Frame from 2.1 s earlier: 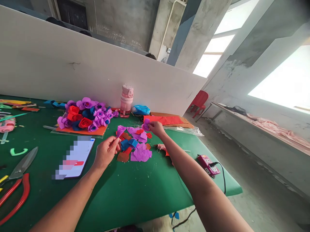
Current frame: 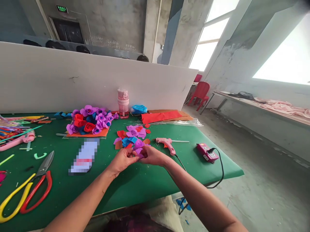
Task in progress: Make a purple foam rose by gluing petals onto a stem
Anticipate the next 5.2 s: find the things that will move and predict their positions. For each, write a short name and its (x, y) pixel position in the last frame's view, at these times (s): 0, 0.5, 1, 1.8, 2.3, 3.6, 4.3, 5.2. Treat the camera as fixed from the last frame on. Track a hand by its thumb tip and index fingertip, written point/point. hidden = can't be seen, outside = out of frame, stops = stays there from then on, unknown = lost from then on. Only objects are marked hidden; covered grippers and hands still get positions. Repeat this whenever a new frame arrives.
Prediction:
purple foam rose on stem: (137, 146) (132, 153) (130, 149) (130, 153) (131, 153) (134, 146) (133, 152) hidden
purple foam petal: (140, 153) (138, 162) (136, 162) (135, 161) (135, 161) (135, 161) (135, 161) (134, 163)
pink hot glue gun: (166, 143) (166, 143) (166, 143) (166, 143) (166, 143) (167, 144) (172, 139) (150, 159)
left hand: (142, 156)/(138, 158) (140, 155)/(137, 156) (135, 156)/(133, 158) (134, 155)/(133, 156) (132, 156)/(132, 156) (136, 155)/(133, 157) (132, 157)/(131, 161) (131, 159)/(131, 163)
right hand: (139, 163)/(136, 156) (139, 160)/(140, 159) (141, 160)/(140, 159) (156, 149)/(156, 146) (135, 160)/(132, 157) (172, 147)/(175, 151) (171, 145)/(171, 149) (148, 163)/(150, 167)

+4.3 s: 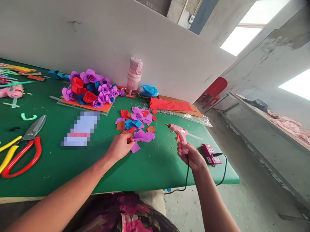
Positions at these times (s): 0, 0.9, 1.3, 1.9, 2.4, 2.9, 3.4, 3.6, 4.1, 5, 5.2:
pink hot glue gun: (179, 132) (149, 147) (148, 147) (147, 147) (148, 147) (149, 147) (148, 148) (150, 147) stops
right hand: (181, 140)/(178, 143) (154, 154)/(153, 158) (153, 154)/(152, 155) (151, 155)/(152, 157) (153, 154)/(152, 155) (153, 154)/(153, 156) (153, 155)/(154, 158) (154, 154)/(155, 157) (154, 154)/(155, 157) (157, 152)/(156, 153) (155, 154)/(155, 155)

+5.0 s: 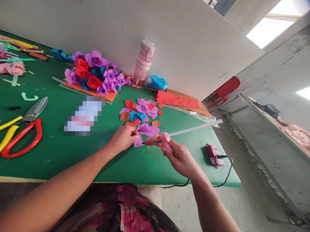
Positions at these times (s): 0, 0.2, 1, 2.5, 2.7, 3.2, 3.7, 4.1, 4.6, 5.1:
purple foam petal: (138, 142) (138, 141) (138, 141) (139, 141) (139, 141) (139, 142) (138, 141) (138, 142) (138, 142) (148, 134)
pink hot glue gun: (159, 140) (157, 141) (157, 141) (158, 142) (158, 141) (160, 141) (158, 141) (158, 141) (165, 144) (181, 131)
left hand: (136, 136)/(134, 140) (136, 136)/(134, 139) (136, 136)/(134, 139) (137, 136)/(134, 139) (137, 136)/(134, 139) (137, 135)/(134, 140) (137, 135)/(135, 139) (137, 136)/(134, 139) (138, 136)/(134, 139) (139, 128)/(135, 126)
right hand: (162, 148)/(160, 148) (160, 149)/(159, 150) (161, 149)/(160, 151) (162, 149)/(158, 147) (162, 149)/(158, 146) (163, 149)/(160, 147) (161, 149)/(160, 149) (160, 149)/(159, 149) (168, 148)/(166, 154) (179, 130)/(176, 138)

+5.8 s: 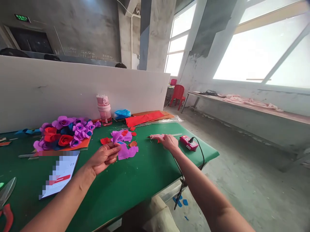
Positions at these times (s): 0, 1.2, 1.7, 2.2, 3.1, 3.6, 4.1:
purple foam rose on stem: (117, 137) (105, 136) (105, 133) (111, 140) (109, 137) (116, 137) (114, 137)
purple foam petal: (123, 153) (112, 145) (121, 131) (124, 130) (120, 132) (122, 135) (117, 132)
left hand: (121, 147)/(119, 147) (112, 143)/(110, 145) (106, 139)/(106, 142) (111, 143)/(111, 145) (116, 145)/(114, 147) (118, 146)/(117, 149) (117, 146)/(116, 149)
right hand: (157, 136)/(161, 141) (113, 143)/(115, 146) (124, 131)/(123, 134) (126, 130)/(125, 133) (122, 133)/(121, 136) (120, 135)/(119, 138) (119, 135)/(117, 139)

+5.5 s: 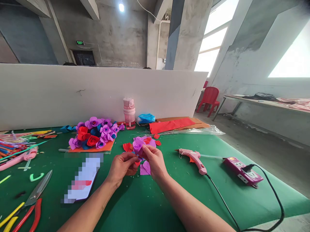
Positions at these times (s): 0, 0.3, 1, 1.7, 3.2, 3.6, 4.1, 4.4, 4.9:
purple foam rose on stem: (138, 146) (138, 147) (135, 144) (136, 145) (137, 145) (128, 155) (129, 152) (134, 146) (134, 146)
purple foam petal: (140, 142) (140, 143) (138, 143) (138, 144) (138, 145) (129, 155) (130, 151) (134, 146) (135, 146)
left hand: (140, 157)/(138, 158) (141, 157)/(139, 159) (138, 154)/(136, 156) (139, 155)/(137, 157) (139, 157)/(138, 155) (122, 142)/(127, 150) (119, 141)/(129, 147) (132, 151)/(133, 152) (133, 152)/(133, 152)
right hand: (143, 145)/(141, 152) (142, 145)/(139, 150) (141, 146)/(137, 149) (139, 148)/(141, 151) (135, 153)/(138, 146) (130, 165)/(130, 157) (132, 161)/(133, 156) (135, 155)/(138, 151) (135, 156)/(137, 152)

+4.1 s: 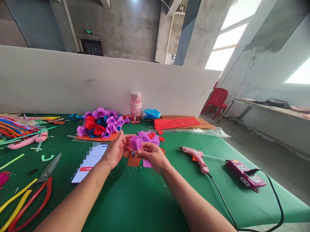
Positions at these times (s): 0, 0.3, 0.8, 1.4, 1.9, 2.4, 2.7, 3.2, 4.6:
purple foam rose on stem: (135, 143) (140, 138) (140, 139) (140, 139) (140, 138) (139, 138) (134, 135) (136, 137) (132, 135)
purple foam petal: (136, 143) (140, 138) (141, 139) (141, 139) (141, 138) (140, 138) (135, 135) (136, 137) (132, 135)
left hand: (126, 132)/(135, 139) (138, 143)/(138, 144) (139, 144)/(138, 144) (139, 145)/(137, 145) (140, 144)/(138, 145) (140, 146)/(139, 146) (139, 144)/(138, 144) (140, 145)/(138, 144) (137, 144)/(134, 144)
right hand: (137, 152)/(138, 148) (141, 146)/(144, 143) (140, 147)/(143, 144) (140, 148)/(142, 144) (139, 147)/(142, 144) (139, 147)/(140, 147) (139, 147)/(139, 146) (140, 146)/(138, 140) (137, 150)/(133, 141)

